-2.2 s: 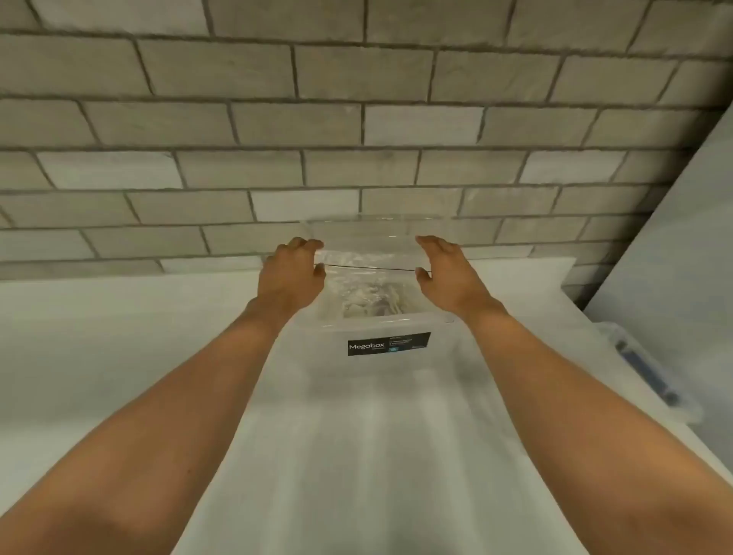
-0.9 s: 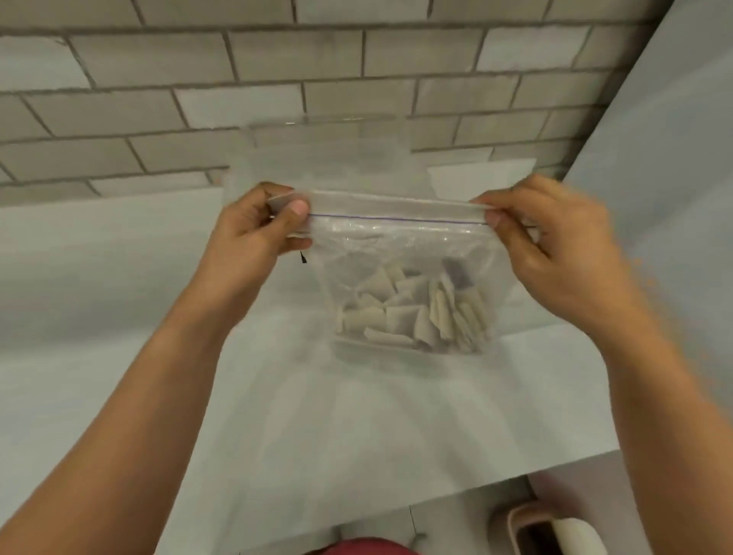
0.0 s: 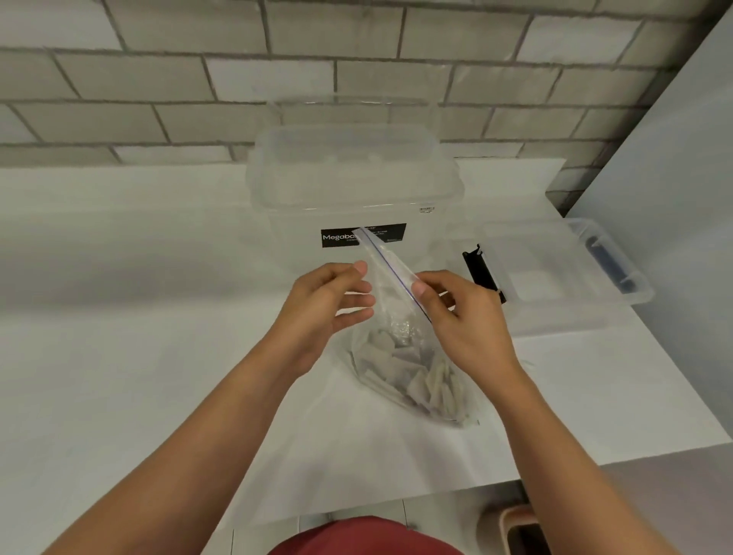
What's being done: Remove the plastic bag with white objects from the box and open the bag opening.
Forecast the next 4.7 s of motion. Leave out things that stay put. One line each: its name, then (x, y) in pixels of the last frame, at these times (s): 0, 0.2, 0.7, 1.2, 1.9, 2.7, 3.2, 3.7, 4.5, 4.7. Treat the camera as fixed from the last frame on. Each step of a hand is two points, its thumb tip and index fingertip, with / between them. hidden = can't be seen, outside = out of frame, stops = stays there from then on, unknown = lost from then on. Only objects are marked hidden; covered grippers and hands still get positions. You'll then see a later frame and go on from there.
clear zip bag of white sachets: (407, 349) (405, 351) (419, 350) (429, 358) (426, 359) (428, 356) (431, 350) (442, 362) (447, 364) (450, 367)
left hand: (363, 272)/(366, 278) (370, 261)/(380, 263) (397, 239)/(404, 236) (414, 248)/(422, 251) (416, 248)/(428, 253) (424, 255)/(426, 261) (407, 261)/(417, 259) (444, 297)/(430, 295) (457, 325)/(444, 304) (465, 339)/(452, 313)
right hand: (422, 283)/(412, 282) (413, 295)/(402, 296) (430, 260)/(433, 241) (421, 264)/(424, 259) (421, 244)/(422, 266) (435, 237)/(429, 255) (456, 273)/(454, 283) (445, 282)/(450, 291) (453, 295)/(454, 302) (455, 309)/(462, 324)

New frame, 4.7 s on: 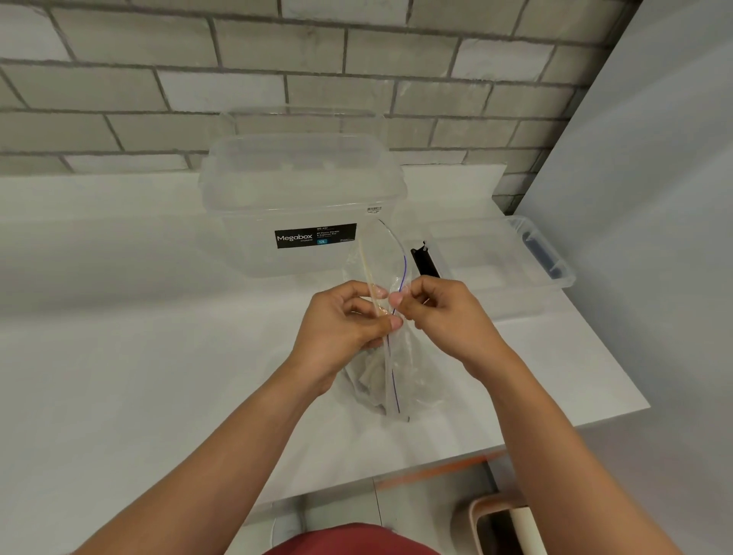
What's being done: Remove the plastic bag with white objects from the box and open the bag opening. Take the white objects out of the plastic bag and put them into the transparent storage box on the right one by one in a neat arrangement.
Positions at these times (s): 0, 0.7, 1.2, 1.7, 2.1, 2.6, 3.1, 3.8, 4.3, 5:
clear zip bag of white sachets: (388, 347) (389, 335) (386, 324) (395, 320) (394, 323) (377, 314) (340, 312) (334, 337) (334, 335) (333, 321)
left hand: (400, 319)/(389, 298) (404, 324)/(386, 319) (396, 333)/(385, 331) (391, 348)/(375, 314) (415, 359)/(356, 306) (323, 251)/(321, 191) (301, 302)/(277, 284) (282, 300)/(283, 299) (315, 322)/(310, 309) (281, 326)/(318, 274)
right hand: (391, 293)/(399, 308) (398, 324)/(402, 334) (414, 302)/(413, 310) (438, 339)/(442, 350) (457, 311)/(452, 321) (456, 269)/(444, 261) (428, 295)/(404, 270) (375, 285)/(383, 282) (374, 310)/(370, 308) (372, 300)/(373, 292)

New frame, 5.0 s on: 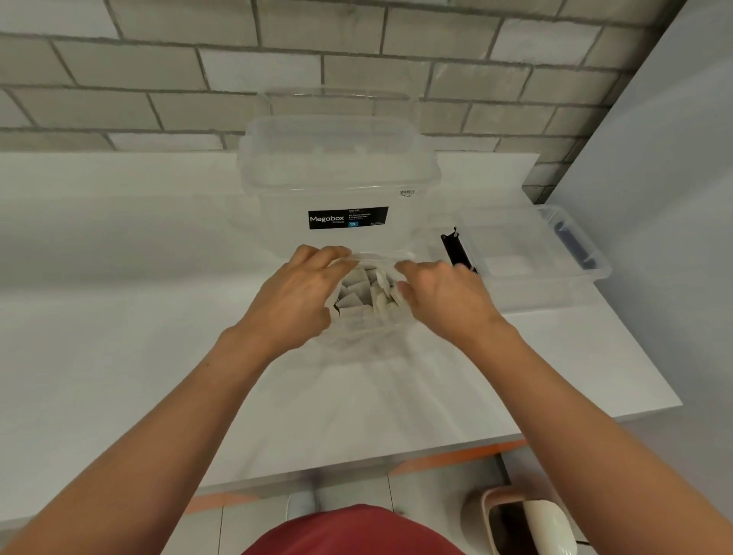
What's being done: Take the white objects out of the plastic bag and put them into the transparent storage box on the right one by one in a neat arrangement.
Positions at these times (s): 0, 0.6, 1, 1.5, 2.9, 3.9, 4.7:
small white sachet: hidden hidden hidden (383, 289) (504, 213) (464, 259) hidden
left hand: (317, 303)/(355, 253) (353, 291)/(376, 295) (352, 300)/(349, 295) (363, 320)/(379, 263) (510, 270)/(503, 251) (502, 289)/(499, 283) (367, 311)/(365, 314)
right hand: (406, 281)/(406, 274) (411, 310)/(393, 299) (395, 295)/(402, 264) (376, 289)/(390, 282) (515, 202)/(514, 203) (461, 244)/(478, 239) (408, 298)/(404, 306)

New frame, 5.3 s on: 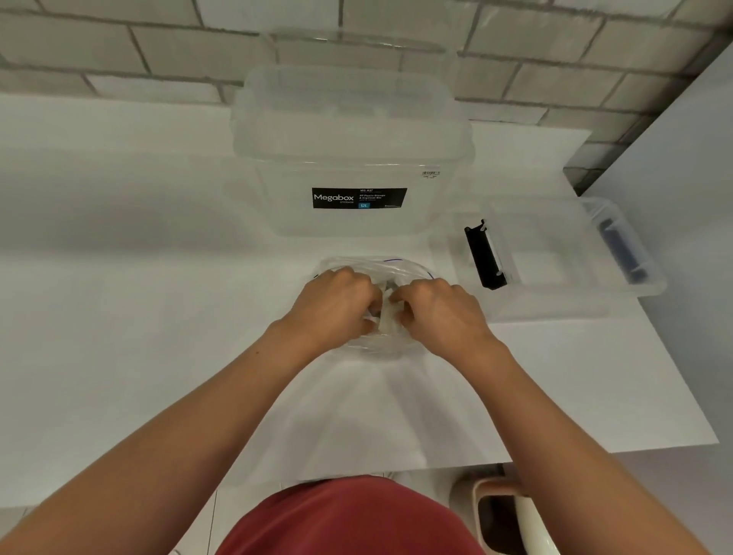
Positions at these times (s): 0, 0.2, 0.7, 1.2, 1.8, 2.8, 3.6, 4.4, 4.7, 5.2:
small white sachet: (387, 311) (385, 306) (384, 287) (419, 253) (530, 233) (502, 253) hidden hidden hidden hidden
small white sachet: hidden hidden hidden hidden hidden hidden (395, 312) (381, 295) (387, 286) (476, 247)
left hand: (373, 320)/(377, 312) (378, 328)/(378, 311) (378, 305)/(381, 287) (418, 275)/(419, 255) (540, 293)/(537, 264) (495, 292)/(503, 273) (360, 326)/(387, 328) (373, 288)/(374, 293) (385, 302)/(389, 289) (440, 290)/(436, 263)
right hand: (404, 308)/(392, 303) (399, 306)/(390, 307) (400, 269)/(398, 270) (434, 238)/(423, 235) (546, 224)/(542, 225) (515, 237)/(516, 232) (409, 324)/(402, 324) (392, 295)/(383, 279) (406, 277)/(396, 273) (497, 239)/(495, 239)

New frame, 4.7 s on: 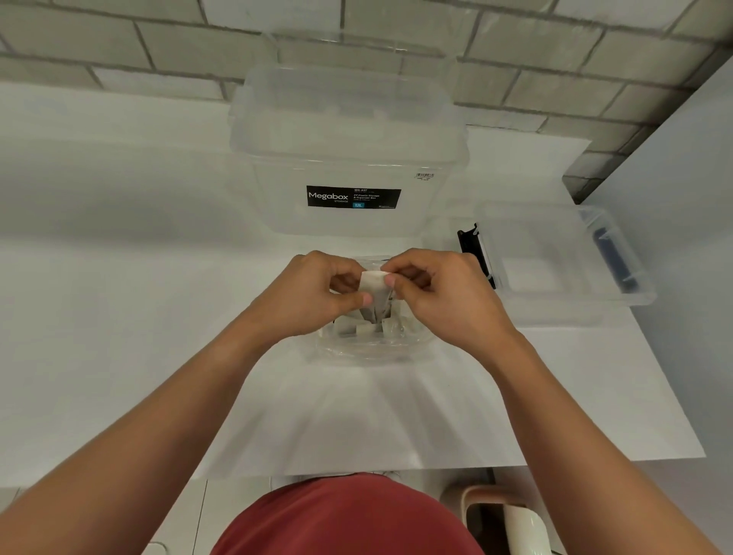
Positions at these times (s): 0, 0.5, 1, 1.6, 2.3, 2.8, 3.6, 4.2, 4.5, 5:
clear zip bag of white sachets: (371, 320) (371, 320) (371, 320) (371, 320) (371, 320) (362, 317) (378, 321) (392, 320) stops
small white sachet: (374, 285) (463, 249) (507, 251) (483, 256) hidden hidden hidden hidden hidden hidden
small white sachet: hidden hidden hidden hidden hidden hidden (397, 296) (397, 274) (402, 275) (436, 281)
left hand: (371, 301)/(376, 288) (426, 291)/(424, 263) (513, 309)/(517, 293) (509, 305)/(516, 295) (362, 287)/(354, 278) (344, 361)/(338, 319) (370, 309)/(368, 271) (389, 282)/(394, 275) (398, 295)/(401, 258) (430, 299)/(434, 259)
right hand: (393, 277)/(383, 272) (484, 242)/(482, 241) (519, 245)/(516, 244) (484, 266)/(490, 260) (453, 264)/(452, 259) (376, 326)/(378, 321) (414, 301)/(402, 285) (403, 292)/(410, 263) (416, 280)/(415, 270) (459, 276)/(454, 275)

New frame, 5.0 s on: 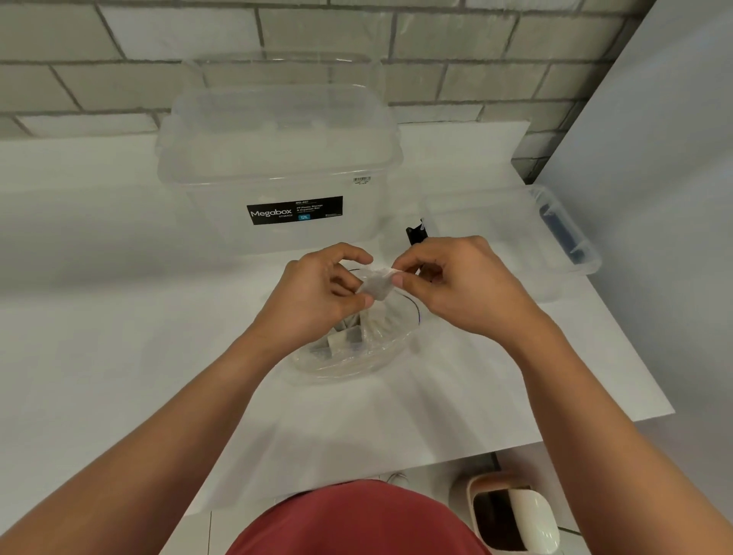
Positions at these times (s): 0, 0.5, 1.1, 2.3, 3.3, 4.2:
clear zip bag of white sachets: (355, 332) (355, 332) (355, 332) (329, 323) (340, 323) (340, 323)
small white sachet: (377, 283) (476, 204) hidden hidden hidden hidden
small white sachet: hidden hidden hidden hidden (344, 271) (363, 284)
left hand: (374, 301)/(373, 261) (440, 275)/(432, 251) (464, 290)/(462, 283) (293, 337)/(305, 295) (339, 299)/(326, 254) (363, 305)/(365, 286)
right hand: (396, 275)/(392, 275) (501, 193)/(495, 190) (446, 249)/(440, 251) (357, 322)/(350, 327) (357, 273)/(366, 271) (363, 278)/(353, 260)

